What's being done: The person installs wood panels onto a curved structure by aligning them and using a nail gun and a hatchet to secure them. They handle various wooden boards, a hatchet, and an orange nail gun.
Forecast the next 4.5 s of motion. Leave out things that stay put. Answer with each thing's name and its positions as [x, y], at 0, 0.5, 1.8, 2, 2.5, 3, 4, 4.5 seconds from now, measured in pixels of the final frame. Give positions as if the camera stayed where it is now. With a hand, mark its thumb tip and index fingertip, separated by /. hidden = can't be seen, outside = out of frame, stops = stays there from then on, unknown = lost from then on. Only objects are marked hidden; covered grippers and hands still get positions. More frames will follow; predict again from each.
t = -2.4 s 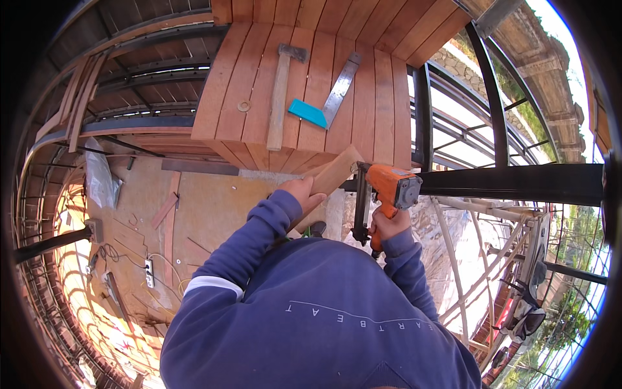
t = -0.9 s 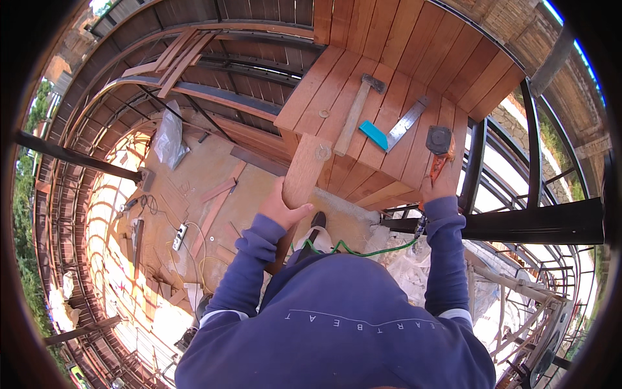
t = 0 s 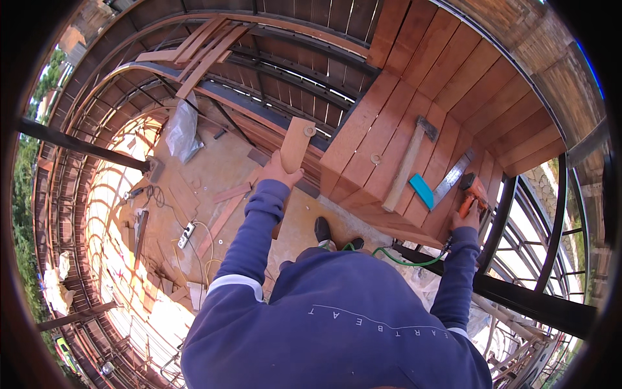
wooden board with metal washer: [288, 165] [284, 165] [297, 157] stops
orange nail gun: [471, 196] [480, 202] [399, 147] stops
hatchet with wooden handle: [408, 162] [408, 162] [337, 141] [334, 136] [329, 125] [335, 133] [336, 136] [346, 132]
right hand: [456, 213]/[478, 198] [440, 216]/[467, 205] [363, 175]/[358, 142] [365, 166]/[351, 130] [365, 153]/[346, 121] [368, 158]/[352, 125] [368, 160]/[353, 132] [361, 166]/[362, 137]

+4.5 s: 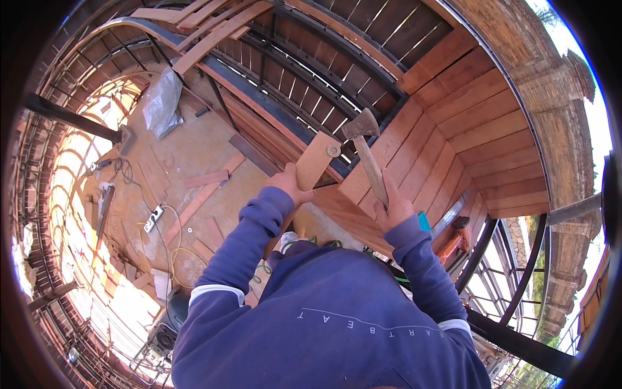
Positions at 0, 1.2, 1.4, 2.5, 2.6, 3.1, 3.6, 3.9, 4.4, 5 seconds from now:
hatchet with wooden handle: [370, 165] [362, 171] [349, 177] [348, 174] [358, 167] [344, 171] [359, 164] [359, 175] [349, 165] [375, 176]
left hand: [311, 194]/[290, 175] [318, 180]/[300, 180] [320, 181]/[302, 182] [319, 181]/[300, 182] [319, 180]/[301, 181] [320, 179]/[302, 181] [321, 179]/[303, 180] [320, 178]/[302, 179] [319, 178]/[301, 178] [305, 187]/[313, 178]
right hand: [379, 203]/[385, 172] [354, 202]/[371, 172] [350, 208]/[363, 178] [348, 206]/[362, 173] [352, 203]/[368, 170] [359, 210]/[354, 177] [371, 200]/[370, 166] [361, 213]/[367, 179] [359, 201]/[362, 164] [374, 210]/[389, 176]

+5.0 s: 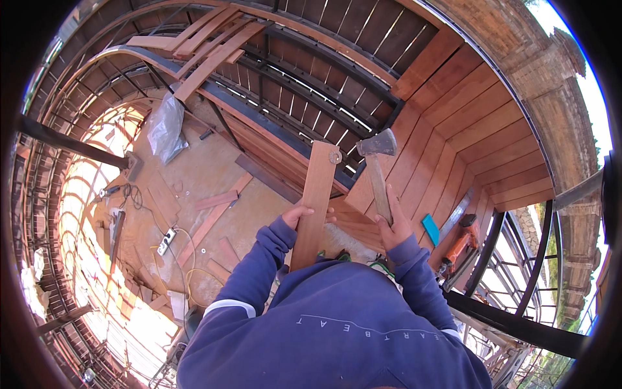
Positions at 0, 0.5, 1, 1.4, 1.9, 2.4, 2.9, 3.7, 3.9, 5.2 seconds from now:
wooden board with metal washer: [315, 199] [315, 190] [317, 190] [317, 189] [315, 190] [315, 190] [315, 189] [364, 232] [392, 251] [403, 252]
hatchet with wooden handle: [378, 185] [373, 194] [365, 184] [366, 184] [358, 194] [358, 195] [366, 198] [427, 204] stops
left hand: [312, 201]/[319, 192] [309, 215]/[295, 179] [308, 216]/[298, 179] [308, 216]/[298, 178] [307, 217]/[297, 179] [307, 215]/[298, 178] [307, 214]/[296, 178] [363, 247]/[371, 238] [383, 260]/[389, 247] [390, 250]/[397, 242]
right hand: [380, 217]/[392, 183] [378, 229]/[386, 197] [370, 220]/[378, 185] [376, 224]/[378, 188] [369, 228]/[370, 197] [366, 230]/[370, 199] [372, 229]/[382, 199] [426, 232]/[422, 229] [440, 249]/[438, 249] [429, 251]/[435, 250]

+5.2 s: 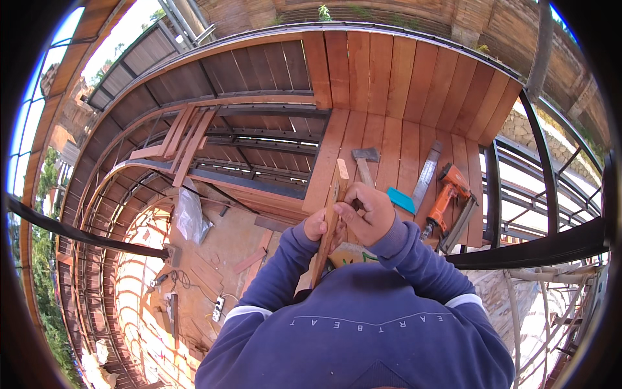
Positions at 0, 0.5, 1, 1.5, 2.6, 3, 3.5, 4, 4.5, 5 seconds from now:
wooden board with metal washer: [330, 222] [336, 224] [327, 227] [306, 192] [460, 126] [420, 73] [421, 76] [414, 68] stops
left hand: [322, 225]/[344, 221] [328, 219]/[340, 230] [322, 218]/[339, 226] [296, 167]/[305, 160] [336, 174]/[334, 170] [302, 180]/[299, 185] stops
right hand: [337, 209]/[349, 206] [346, 203]/[356, 205] [341, 198]/[348, 202] [344, 216]/[333, 190] [432, 125]/[436, 122] [409, 86]/[422, 93] [409, 86]/[421, 90] [403, 81]/[413, 81] [402, 81]/[411, 81] [399, 90]/[409, 92]

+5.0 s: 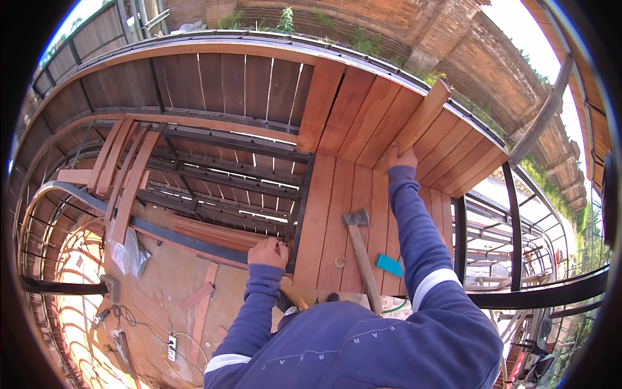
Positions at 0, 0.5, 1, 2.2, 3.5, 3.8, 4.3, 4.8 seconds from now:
wooden board with metal washer: [417, 124] [416, 126] [412, 123] [445, 160] [450, 331] [453, 322] [454, 272] [446, 261]
left hand: [280, 244]/[276, 247] [279, 244]/[275, 248] [279, 243]/[275, 247] [273, 238]/[269, 242] [395, 297]/[403, 295] [393, 298]/[400, 294] [379, 290]/[379, 286] [370, 297]/[373, 292]
right hand: [394, 144]/[402, 145] [392, 144]/[399, 146] [390, 142]/[395, 155] [403, 172]/[404, 170] [429, 322]/[431, 307] [426, 317]/[429, 302] [415, 302]/[418, 290] [409, 302]/[410, 290]

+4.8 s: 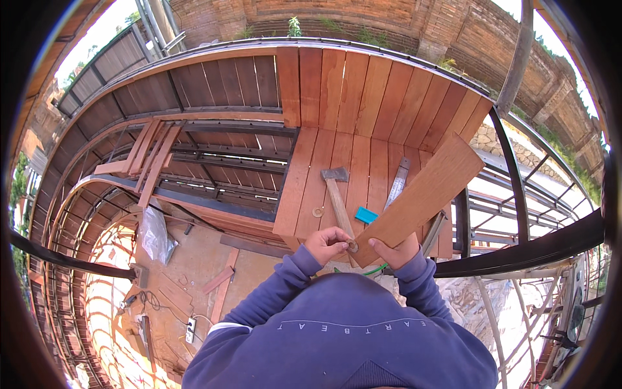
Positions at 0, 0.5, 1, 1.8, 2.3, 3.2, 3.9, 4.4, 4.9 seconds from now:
wooden board with metal washer: [420, 201] [409, 200] [407, 203] [445, 241] [447, 257] [419, 219] [350, 235] [347, 226] [321, 273]
left hand: [346, 245]/[349, 241] [344, 259]/[347, 254] [344, 262]/[348, 257] [344, 263]/[353, 254] [345, 267]/[355, 263] [337, 254]/[337, 242] [342, 319]/[335, 316] [348, 348]/[342, 348] [308, 364]/[300, 358]
right hand: [374, 240]/[377, 228] [372, 240]/[374, 232] [373, 243]/[375, 236] [402, 260]/[399, 236] [410, 269]/[405, 256] [394, 237]/[394, 225] [357, 261]/[350, 250] [351, 251]/[346, 244] [350, 294]/[341, 285]

